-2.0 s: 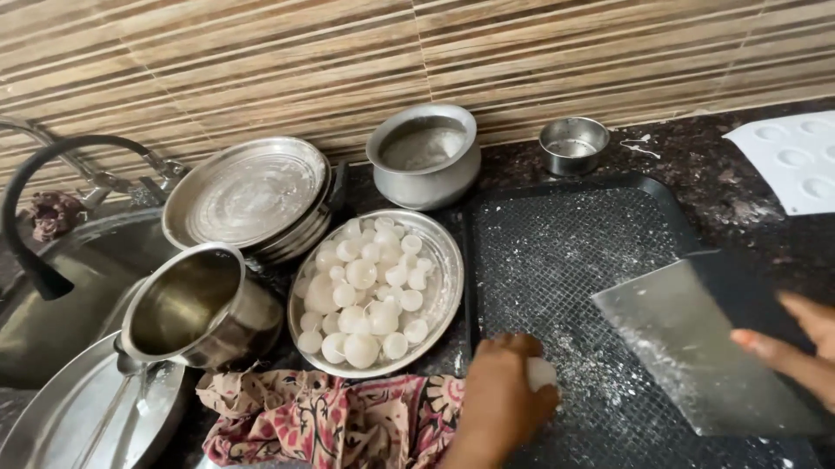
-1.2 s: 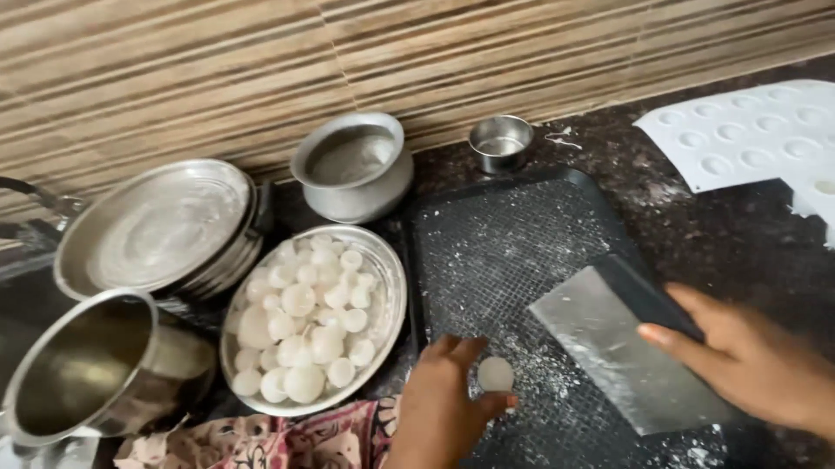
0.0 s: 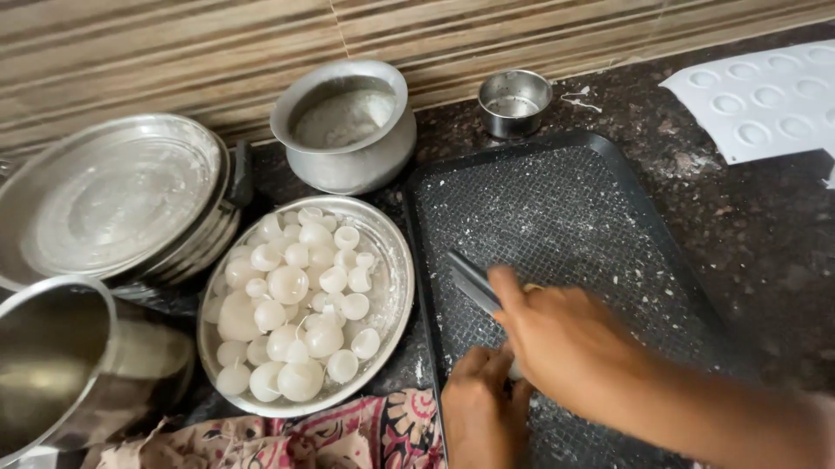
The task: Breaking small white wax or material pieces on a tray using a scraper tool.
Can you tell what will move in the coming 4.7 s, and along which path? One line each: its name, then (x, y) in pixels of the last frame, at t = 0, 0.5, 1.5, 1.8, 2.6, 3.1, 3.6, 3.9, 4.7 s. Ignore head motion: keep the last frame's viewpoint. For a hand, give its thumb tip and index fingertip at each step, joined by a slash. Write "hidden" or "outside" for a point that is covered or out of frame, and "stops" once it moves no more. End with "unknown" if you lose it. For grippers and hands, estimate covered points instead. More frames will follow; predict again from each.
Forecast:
metal bench scraper with dark handle: (488, 294) (559, 295) (496, 286) (551, 296) (513, 290) (552, 299) (550, 293) (512, 285) (559, 300)
small round white wax piece: (514, 367) (544, 379) (528, 360) (527, 370) (524, 359) (532, 368) (521, 347) (523, 351) (526, 360)
left hand: (529, 385)/(510, 346) (546, 384)/(523, 344) (528, 382)/(509, 348) (536, 387)/(521, 345) (535, 377)/(515, 342) (534, 376)/(519, 341) (520, 366)/(511, 336) (521, 372)/(513, 337) (525, 371)/(512, 338)
right hand: (498, 316)/(510, 284) (547, 274)/(553, 234) (502, 289)/(511, 268) (551, 281)/(557, 242) (519, 281)/(535, 262) (550, 278)/(563, 242) (546, 266)/(567, 226) (520, 274)/(530, 251) (550, 274)/(558, 255)

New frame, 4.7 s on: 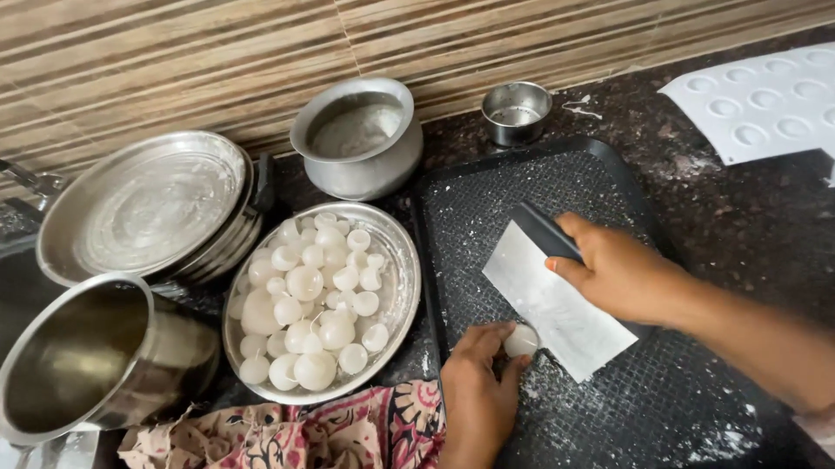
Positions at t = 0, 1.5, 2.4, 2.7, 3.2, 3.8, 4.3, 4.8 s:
metal bench scraper with dark handle: (556, 289) (570, 296) (527, 284) (570, 289) (569, 297) (535, 285) (501, 274) (567, 312)
small round white wax piece: (521, 341) (522, 342) (525, 347) (528, 347) (524, 344) (523, 340) (533, 349) (535, 355)
left hand: (525, 357)/(512, 326) (526, 359)/(513, 329) (523, 374)/(521, 334) (542, 367)/(525, 316) (528, 358)/(516, 340) (530, 358)/(517, 341) (540, 371)/(523, 340) (539, 373)/(528, 347)
right hand: (546, 264)/(555, 247) (559, 267)/(577, 260) (524, 266)/(534, 230) (566, 271)/(579, 241) (556, 268)/(570, 256) (532, 261)/(550, 229) (491, 253)/(499, 234) (574, 292)/(578, 253)

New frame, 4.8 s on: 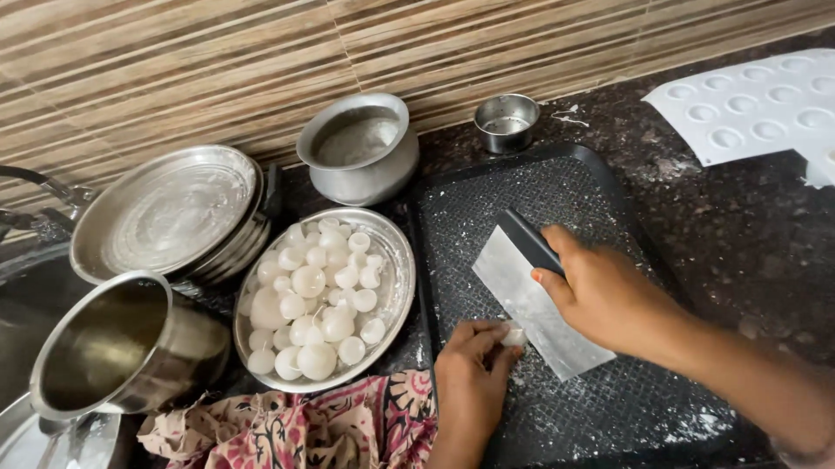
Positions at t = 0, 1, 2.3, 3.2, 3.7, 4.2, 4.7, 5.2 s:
metal bench scraper with dark handle: (539, 294) (506, 293) (539, 286) (523, 270) (539, 281) (525, 278) (490, 266) (507, 271)
right hand: (543, 275)/(549, 241) (520, 305)/(530, 280) (531, 267)/(540, 230) (522, 248)/(532, 224) (541, 263)/(551, 237) (526, 267)/(543, 241) (490, 263)/(501, 247) (507, 250)/(517, 233)

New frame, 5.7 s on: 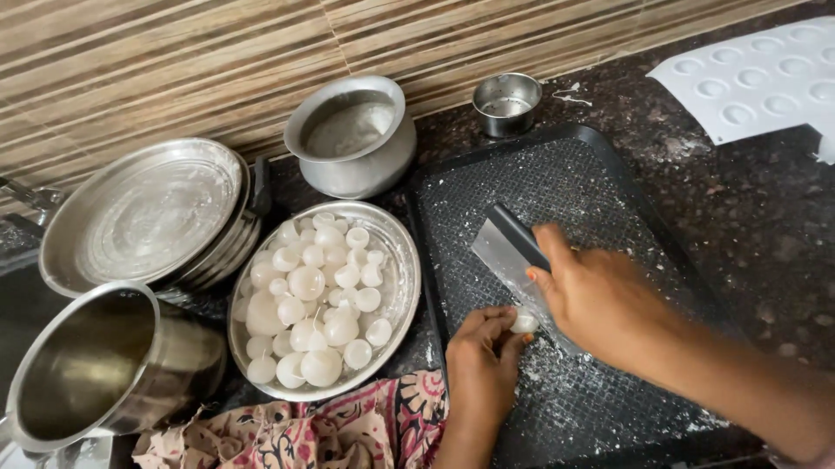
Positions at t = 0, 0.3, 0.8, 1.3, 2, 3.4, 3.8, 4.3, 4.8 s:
metal bench scraper with dark handle: (524, 271) (542, 275) (532, 273) (548, 277) (495, 266) (516, 271) (524, 272) (549, 289) (530, 287)
left hand: (522, 335)/(516, 316) (521, 332)/(514, 315) (532, 335)/(508, 311) (526, 336)/(513, 313) (524, 346)/(509, 325) (521, 351)/(513, 331) (508, 350)/(508, 319) (523, 348)/(506, 325) (521, 346)/(505, 324)
right hand: (533, 275)/(542, 241) (538, 253)/(548, 228) (536, 251)/(548, 218) (546, 252)/(561, 221) (503, 265)/(513, 237) (518, 274)/(532, 250) (517, 254)/(528, 219) (544, 265)/(558, 236) (521, 265)/(536, 231)

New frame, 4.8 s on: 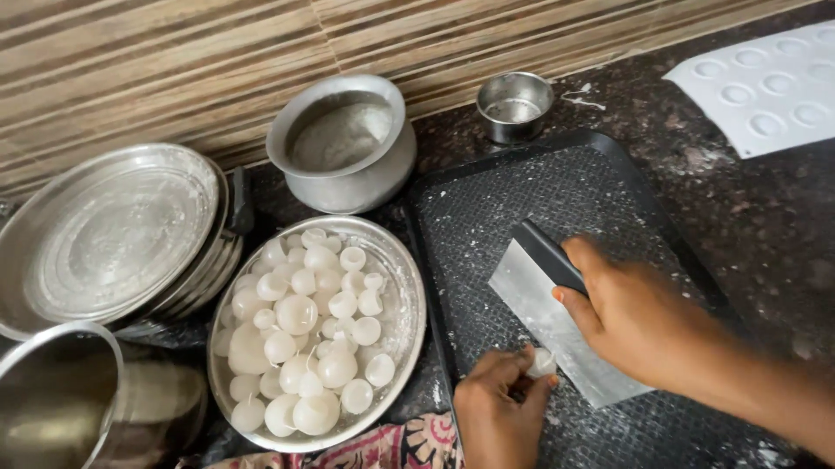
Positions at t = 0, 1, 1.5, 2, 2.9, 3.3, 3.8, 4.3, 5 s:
metal bench scraper with dark handle: (564, 315) (590, 325) (609, 320) (591, 337) (568, 330) (589, 335) (579, 340) (552, 334) (550, 342)
small round white wax piece: (540, 363) (547, 372) (561, 396) (549, 380) (545, 387) (550, 395) (540, 390) stops
left hand: (551, 379)/(531, 354) (559, 396)/(548, 357) (554, 408)/(550, 348) (554, 398)/(543, 385) (562, 406)/(543, 380) (549, 411)/(548, 382) (544, 402)/(535, 379) (548, 411)/(534, 385) (537, 406)/(529, 383)
right hand: (554, 291)/(568, 249) (590, 302)/(599, 264) (608, 300)/(613, 266) (587, 317)/(598, 272) (569, 307)/(582, 264) (586, 314)/(590, 263) (572, 309)/(582, 268) (552, 307)/(560, 273) (551, 334)/(565, 288)

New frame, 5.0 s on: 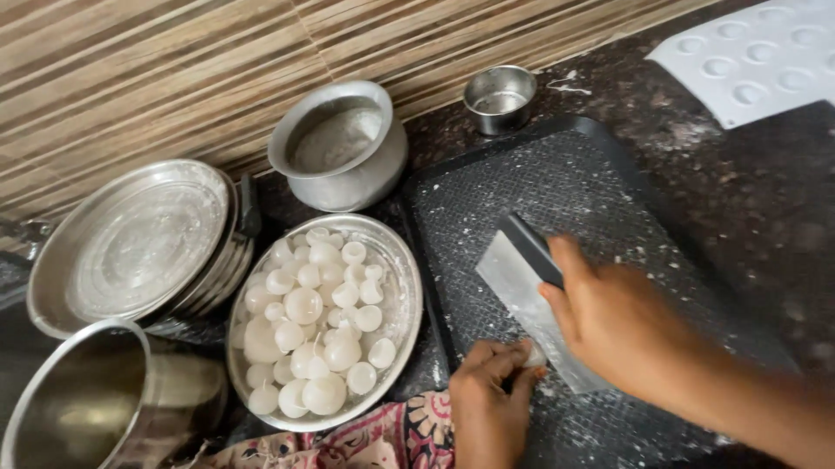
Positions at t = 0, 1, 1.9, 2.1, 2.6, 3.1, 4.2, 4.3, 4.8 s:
metal bench scraper with dark handle: (538, 302) (503, 280) (570, 304) (574, 306) (523, 295) (586, 277) (554, 288) (581, 276) (584, 299)
left hand: (532, 366)/(525, 346) (538, 370)/(527, 351) (537, 363)/(533, 340) (535, 362)/(530, 344) (528, 364)/(521, 345) (538, 370)/(524, 325) (524, 360)/(522, 334) (524, 363)/(530, 337) (539, 362)/(531, 342)
right hand: (537, 294)/(550, 253) (508, 281)/(522, 264) (576, 281)/(591, 247) (561, 274)/(580, 253) (527, 281)/(542, 261) (576, 248)/(588, 228) (553, 258)/(556, 233) (566, 251)/(570, 230) (575, 272)/(589, 245)

